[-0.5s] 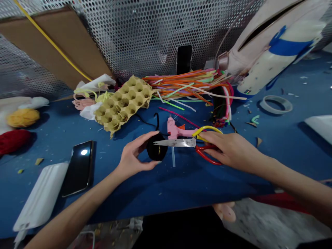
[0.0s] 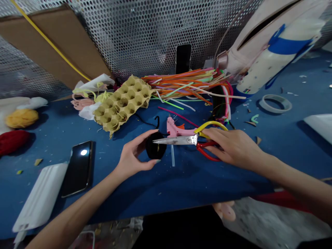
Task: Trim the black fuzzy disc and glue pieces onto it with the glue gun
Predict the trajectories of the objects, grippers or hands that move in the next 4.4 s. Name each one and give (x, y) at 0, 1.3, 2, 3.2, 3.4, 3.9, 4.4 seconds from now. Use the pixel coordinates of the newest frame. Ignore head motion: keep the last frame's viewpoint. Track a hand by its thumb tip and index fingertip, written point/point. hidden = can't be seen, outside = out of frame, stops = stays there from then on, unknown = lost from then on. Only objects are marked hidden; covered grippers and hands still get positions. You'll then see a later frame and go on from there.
black fuzzy disc: (156, 146) (155, 144) (156, 144) (160, 152) (161, 153) (160, 151) (159, 149)
black pipe cleaner piece: (158, 120) (155, 124) (159, 123) (163, 122) (165, 120) (165, 116) (166, 115)
left hand: (158, 158)/(156, 132) (160, 156)/(155, 132) (161, 157)/(157, 132) (159, 159)/(162, 140) (159, 161)/(162, 141) (158, 158)/(162, 145) (154, 155)/(165, 150)

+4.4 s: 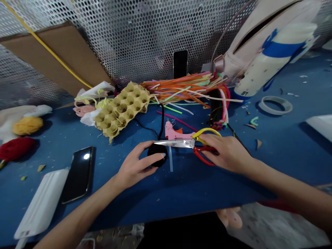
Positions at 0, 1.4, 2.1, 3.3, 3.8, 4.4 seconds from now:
black fuzzy disc: (157, 154) (155, 151) (157, 152) (155, 148) (153, 148) (156, 152)
red and yellow scissors: (191, 143) (182, 149) (177, 147) (201, 126) (172, 114) (167, 112)
black pipe cleaner piece: (163, 120) (157, 116) (149, 117) (128, 127) (128, 127) (129, 135)
left hand: (152, 160)/(162, 155) (151, 158)/(162, 153) (152, 158)/(163, 153) (153, 155)/(158, 147) (155, 155)/(155, 144) (155, 159)/(161, 152)
right hand: (203, 147)/(197, 140) (179, 166)/(191, 147) (178, 154)/(186, 144) (205, 130)/(206, 124) (181, 116)/(180, 110) (133, 124)/(133, 129)

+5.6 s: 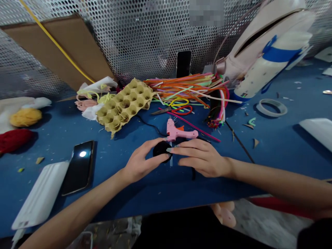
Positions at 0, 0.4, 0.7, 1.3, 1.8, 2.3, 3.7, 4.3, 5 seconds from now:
black fuzzy disc: (162, 151) (163, 153) (164, 150) (165, 154) (162, 150) (159, 146) (168, 155) (170, 157) (172, 159)
black pipe cleaner piece: (193, 174) (194, 172) (193, 168) (189, 168) (195, 168) (180, 162) hidden hidden hidden
left hand: (161, 159)/(169, 153) (161, 159)/(170, 158) (160, 157)/(166, 150) (163, 162)/(167, 149) (164, 162)/(162, 142) (164, 159)/(160, 137) (171, 168)/(172, 144) (173, 171)/(174, 144) (175, 174)/(176, 146)
right hand: (189, 165)/(180, 164) (190, 164)/(182, 164) (188, 160)/(181, 160) (186, 160)/(179, 160) (190, 159)/(180, 157) (182, 161)/(182, 156) (181, 161)/(180, 158) (180, 163)/(180, 161) (181, 167)/(184, 162)

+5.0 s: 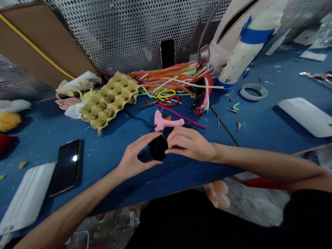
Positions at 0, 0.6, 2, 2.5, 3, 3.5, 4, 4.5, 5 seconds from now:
black fuzzy disc: (158, 148) (158, 148) (157, 150) (157, 149) (137, 129) (135, 128) (135, 130) stops
pink glue gun: (163, 122) (163, 122) (163, 122) (163, 122) (163, 122) (163, 122) (170, 101) (169, 121) (170, 119)
black pipe cleaner piece: hidden hidden hidden hidden (162, 154) (177, 151) stops
left hand: (163, 162)/(162, 135) (160, 166)/(157, 132) (157, 166)/(155, 132) (157, 163)/(155, 132) (146, 143)/(131, 115) stops
right hand: (166, 154)/(170, 149) (170, 144)/(167, 146) (172, 141)/(169, 141) (177, 140)/(172, 140) (168, 149)/(167, 147) (167, 131)/(165, 118) (171, 111)/(171, 115) (173, 128)/(171, 135) (173, 125)/(178, 132)

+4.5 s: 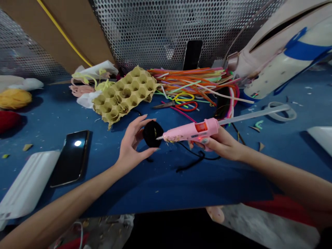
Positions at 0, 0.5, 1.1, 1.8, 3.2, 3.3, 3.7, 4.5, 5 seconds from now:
pink glue gun: (193, 131) (194, 129) (195, 126) (197, 123) (199, 128) (198, 129) (198, 132) (195, 133) (196, 129)
right hand: (198, 141)/(191, 146) (198, 137)/(198, 144) (201, 134)/(202, 143) (201, 132)/(208, 142) (200, 138)/(204, 143) (199, 140)/(201, 143) (199, 143)/(197, 142) (196, 143)/(195, 143) (197, 139)/(202, 143)

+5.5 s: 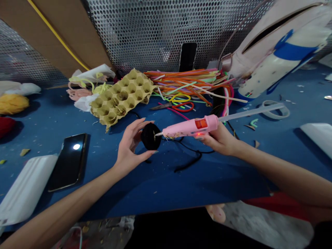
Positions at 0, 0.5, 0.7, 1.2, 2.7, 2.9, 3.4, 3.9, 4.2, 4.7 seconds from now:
black fuzzy disc: (151, 137) (152, 138) (152, 138) (142, 130) (145, 131) (146, 133) (150, 136) (150, 137) stops
pink glue gun: (193, 127) (193, 125) (193, 125) (186, 128) (173, 135) (173, 135) hidden hidden hidden hidden
black pipe cleaner piece: (189, 163) (189, 163) (189, 163) (189, 163) (180, 176) (167, 161) hidden hidden hidden hidden
left hand: (158, 152)/(144, 120) (158, 153)/(144, 120) (158, 153)/(145, 120) (153, 145)/(133, 116) (154, 147)/(137, 117) (155, 150)/(138, 119) (158, 152)/(142, 119) (159, 154)/(144, 120) stops
right hand: (193, 137)/(198, 140) (194, 135)/(200, 138) (194, 135)/(199, 138) (187, 133)/(188, 129) (180, 178)/(177, 180) (173, 159)/(171, 162) (159, 136)/(164, 145) (159, 137)/(162, 142) (160, 138)/(159, 139) (160, 141)/(160, 140)

